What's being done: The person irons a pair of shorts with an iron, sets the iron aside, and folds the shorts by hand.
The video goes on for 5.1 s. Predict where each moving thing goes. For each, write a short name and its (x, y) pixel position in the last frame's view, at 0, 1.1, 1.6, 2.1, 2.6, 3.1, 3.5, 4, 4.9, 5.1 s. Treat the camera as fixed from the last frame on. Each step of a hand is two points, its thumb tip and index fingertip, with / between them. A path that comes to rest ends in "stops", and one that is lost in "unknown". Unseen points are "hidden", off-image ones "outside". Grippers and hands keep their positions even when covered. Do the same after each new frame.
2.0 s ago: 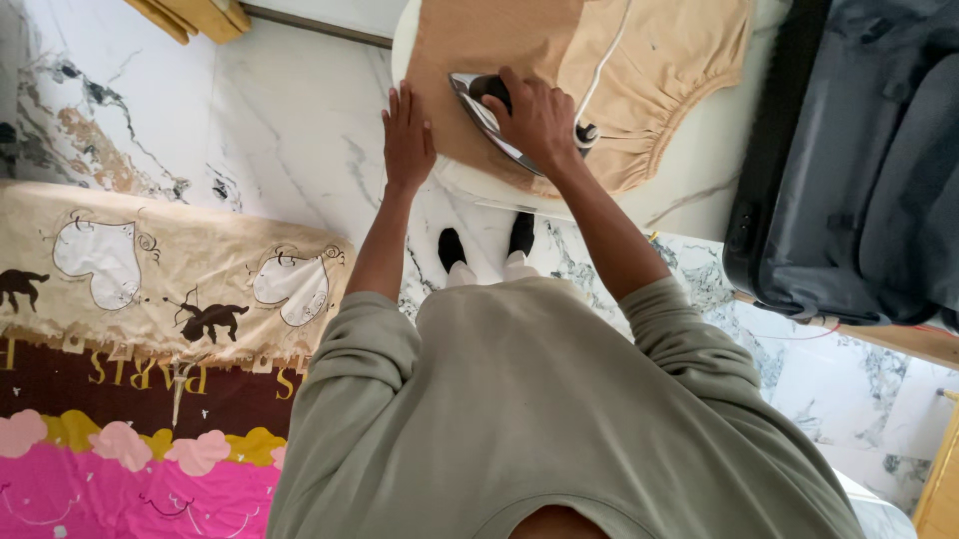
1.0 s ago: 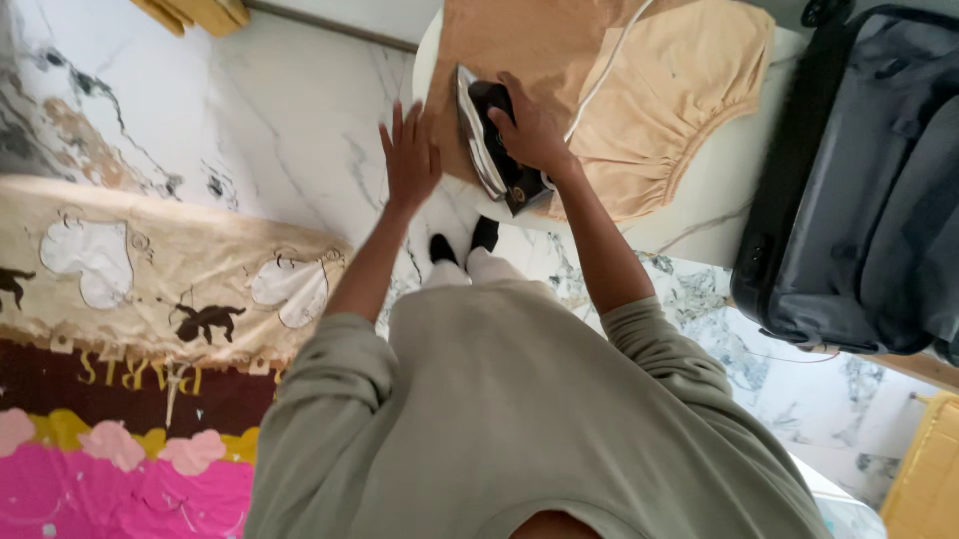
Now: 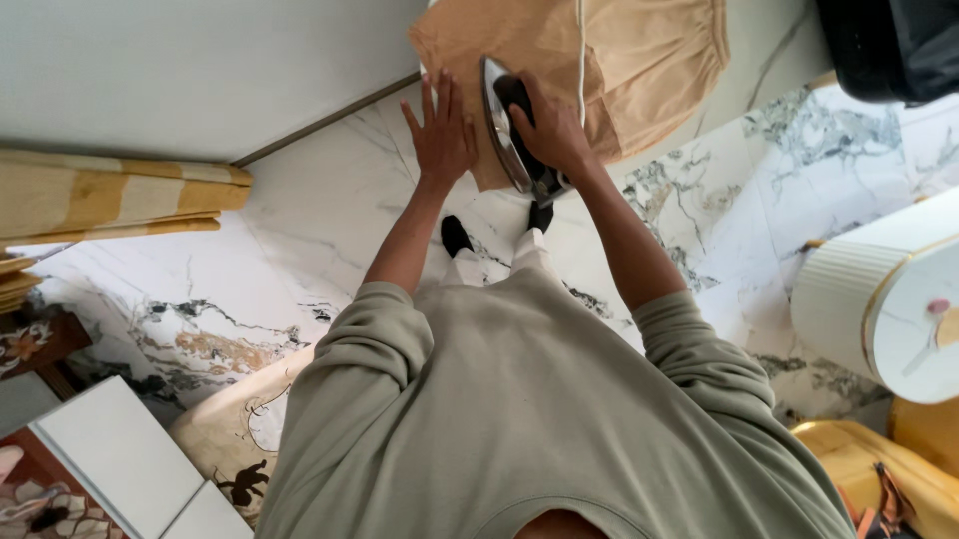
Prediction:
black and silver iron: (518, 129) (517, 129) (509, 125) (514, 107) (528, 108) (543, 126) (527, 96) (530, 89) (547, 78) (521, 110)
tan two-tone shorts: (577, 67) (566, 56) (568, 58) (574, 51) (577, 39) (565, 57) (596, 49) (608, 48) (585, 73) (579, 71)
left hand: (467, 116)/(455, 80) (457, 110)/(444, 69) (457, 101)/(443, 60) (452, 91)/(438, 48) (451, 103)/(435, 61) (471, 92)/(461, 48) (469, 88)/(449, 47) (467, 88)/(449, 42) (466, 98)/(450, 54) (462, 99)/(447, 57)
right hand: (513, 108)/(521, 75) (519, 98)/(545, 72) (506, 102)/(517, 67) (509, 73)/(522, 41) (528, 75)/(545, 45) (535, 98)/(547, 65) (519, 66)/(537, 29) (524, 69)/(540, 26) (558, 38)/(579, 22) (521, 92)/(524, 56)

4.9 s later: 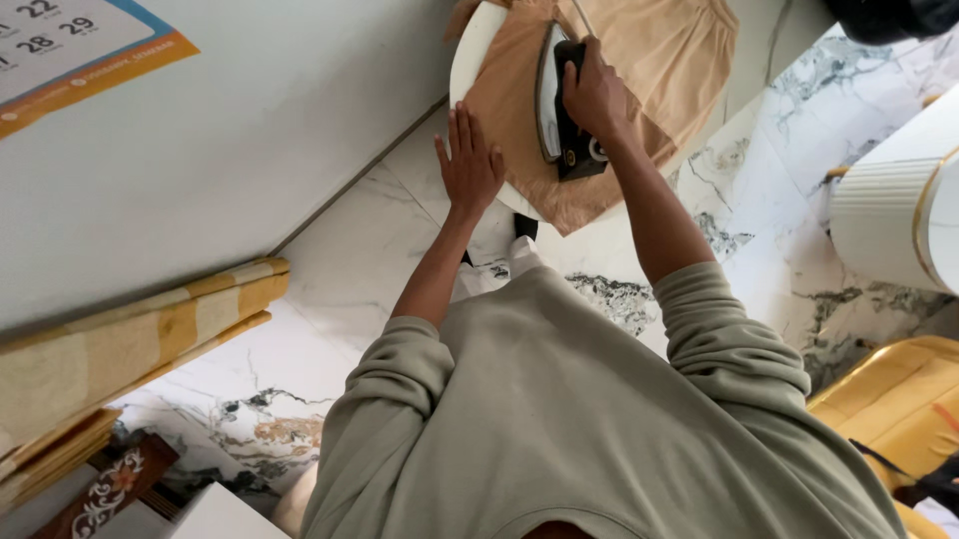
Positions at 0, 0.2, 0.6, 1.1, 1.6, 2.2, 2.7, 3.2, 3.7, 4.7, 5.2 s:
black and silver iron: (569, 105) (550, 144) (557, 142) (546, 140) (557, 117) (568, 124) (560, 124) (561, 137) (587, 132) (619, 149) (590, 139)
tan two-tone shorts: (607, 90) (600, 88) (615, 82) (615, 76) (609, 73) (613, 76) (612, 72) (608, 71) (606, 63) (606, 58) (598, 71)
left hand: (496, 148)/(471, 113) (492, 148)/(469, 116) (496, 147)/(465, 117) (497, 150)/(463, 119) (497, 127)/(481, 83) (504, 115)/(495, 76) (507, 114)/(496, 72) (507, 111)/(495, 69) stops
right hand: (571, 66)/(588, 42) (546, 129)/(541, 94) (550, 128)/(549, 95) (535, 130)/(532, 95) (551, 87)/(567, 52) (559, 91)/(582, 49) (554, 100)/(567, 63) (554, 110)/(574, 68) (591, 106)/(614, 70) (627, 120)/(641, 96) (593, 107)/(604, 76)

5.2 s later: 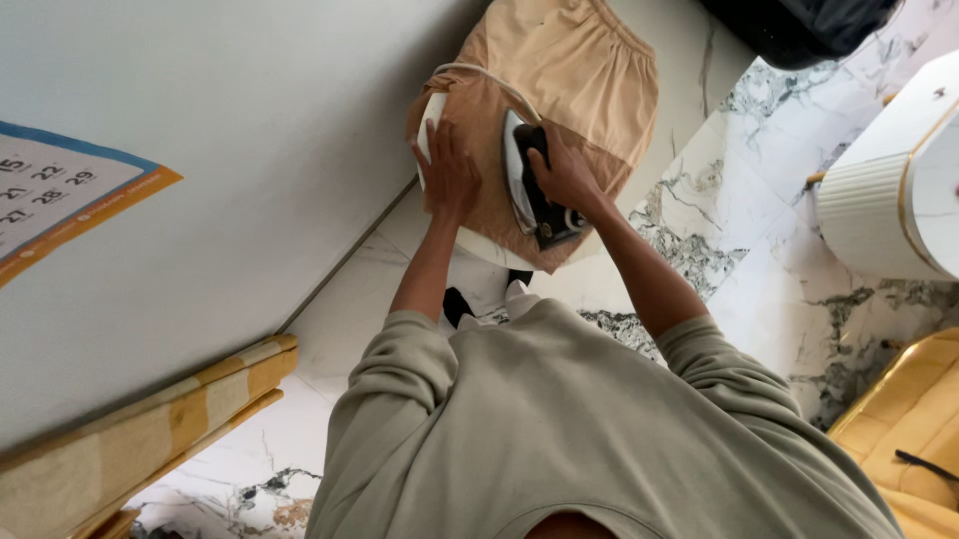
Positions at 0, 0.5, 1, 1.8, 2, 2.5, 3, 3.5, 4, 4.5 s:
black and silver iron: (536, 180) (510, 142) (515, 145) (545, 155) (552, 194) (565, 176) (589, 144) (596, 162) (586, 38) (561, 24)
tan two-tone shorts: (539, 120) (547, 115) (550, 109) (557, 110) (554, 106) (547, 102) (520, 119) (519, 121) (492, 153) (471, 183)
left hand: (465, 157)/(450, 126) (458, 157)/(443, 118) (460, 154)/(444, 118) (463, 145)/(448, 112) (463, 144)/(446, 112) (486, 136)/(470, 104) (504, 146)/(472, 113) (513, 126)/(486, 97) (492, 174)/(474, 147) (510, 149)/(474, 132)
right hand: (533, 152)/(541, 125) (501, 120)/(508, 86) (507, 124)/(516, 90) (540, 132)/(552, 101) (548, 178)/(555, 144) (570, 157)/(583, 125) (588, 107)/(601, 77) (588, 135)/(600, 103) (596, 67)/(607, 48) (582, 40)/(579, 13)

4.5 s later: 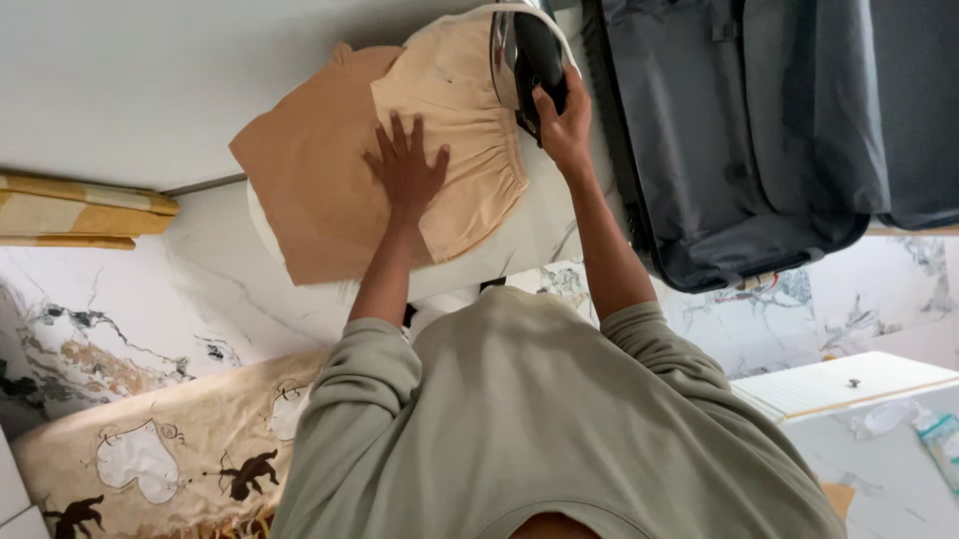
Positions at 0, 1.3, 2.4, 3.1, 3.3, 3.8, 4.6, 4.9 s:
black and silver iron: (529, 67) (556, 57) (530, 83) (517, 106) (513, 113) (549, 105) (605, 37) (605, 37)
tan two-tone shorts: (390, 162) (387, 187) (390, 166) (390, 166) (390, 166) (390, 166) (441, 178) (433, 172)
left hand: (444, 153)/(417, 120) (459, 159)/(434, 125) (482, 75)/(469, 55) outside outside (451, 63)/(461, 67) (375, 236)/(350, 231) (380, 252)/(367, 249)
right hand: (539, 91)/(547, 68) (566, 69)/(573, 56) (531, 125)/(543, 113) (540, 152)/(551, 138) (541, 158)/(549, 137) (570, 145)/(593, 121) (499, 188)/(485, 179) (467, 249)/(443, 228)

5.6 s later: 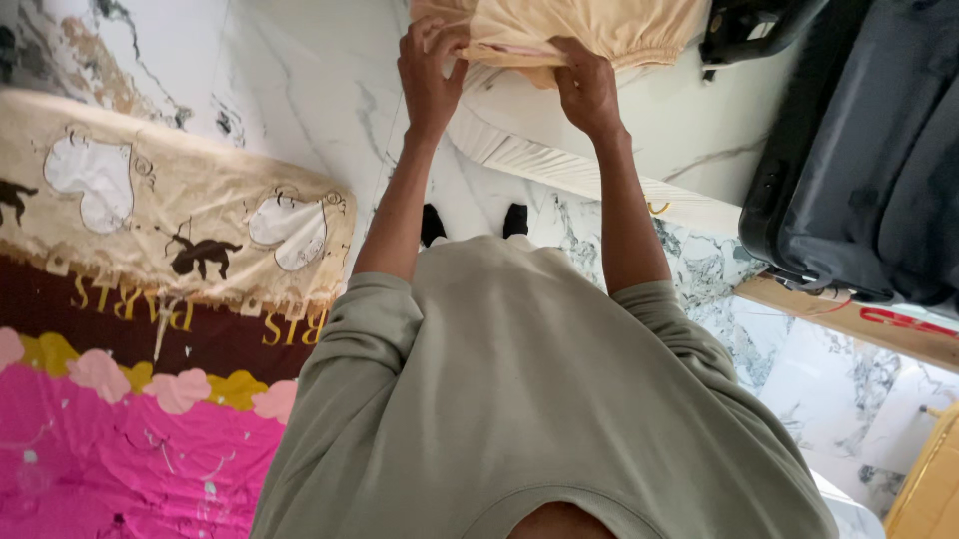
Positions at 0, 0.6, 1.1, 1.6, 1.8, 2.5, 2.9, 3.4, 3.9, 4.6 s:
tan two-tone shorts: (539, 30) (502, 50) (509, 53) (508, 51) (504, 46) (501, 53) (490, 54) (477, 43) (482, 35) (505, 63)
left hand: (464, 60)/(461, 38) (483, 121)/(477, 91) (484, 93)/(477, 84) (482, 105)/(474, 94) (467, 104)/(469, 93) (484, 108)/(483, 89) (486, 98)/(477, 58) (484, 100)/(481, 58) (488, 106)/(476, 60) (458, 86)/(430, 54)
right hand: (567, 66)/(559, 41) (501, 141)/(483, 127) (498, 126)/(484, 99) (485, 102)/(497, 99) (482, 105)/(491, 95) (496, 127)/(486, 112) (518, 93)/(523, 65) (513, 93)/(529, 71) (516, 106)/(533, 66) (539, 112)/(556, 78)

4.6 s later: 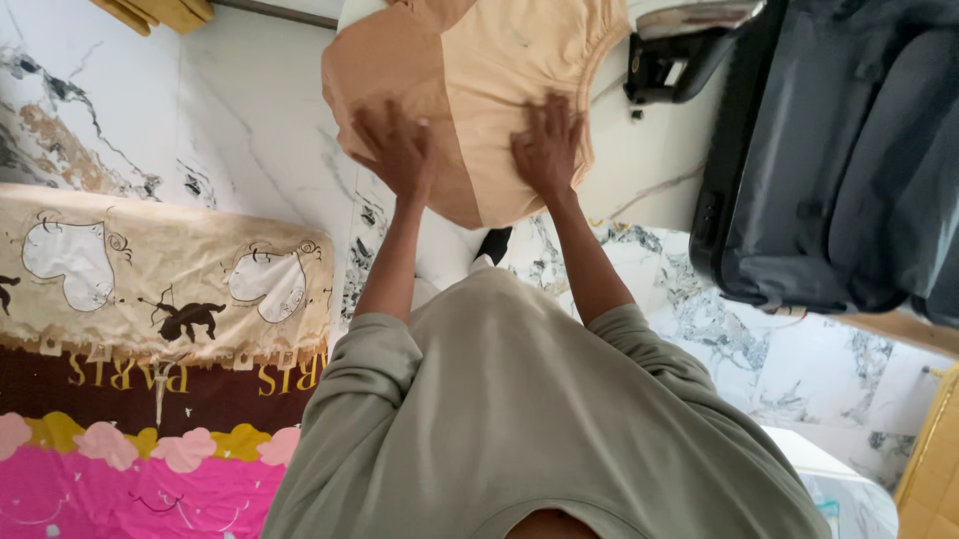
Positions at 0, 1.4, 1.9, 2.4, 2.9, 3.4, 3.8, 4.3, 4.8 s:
tan two-tone shorts: (472, 97) (487, 101) (493, 82) (471, 94) (483, 96) (501, 118) (502, 119) (503, 125) (508, 124)
left hand: (431, 123)/(400, 97) (336, 86)/(336, 78) (368, 3)/outside outside outside outside outside outside (469, 15)/(453, 13)
right hand: (514, 137)/(525, 103) (602, 157)/(636, 150) (632, 114)/(638, 98) (605, 117)/(606, 112) (592, 132)/(610, 126) (601, 114)/(610, 113) (604, 115)/(603, 127) (586, 118)/(596, 108) (525, 123)/(557, 97)

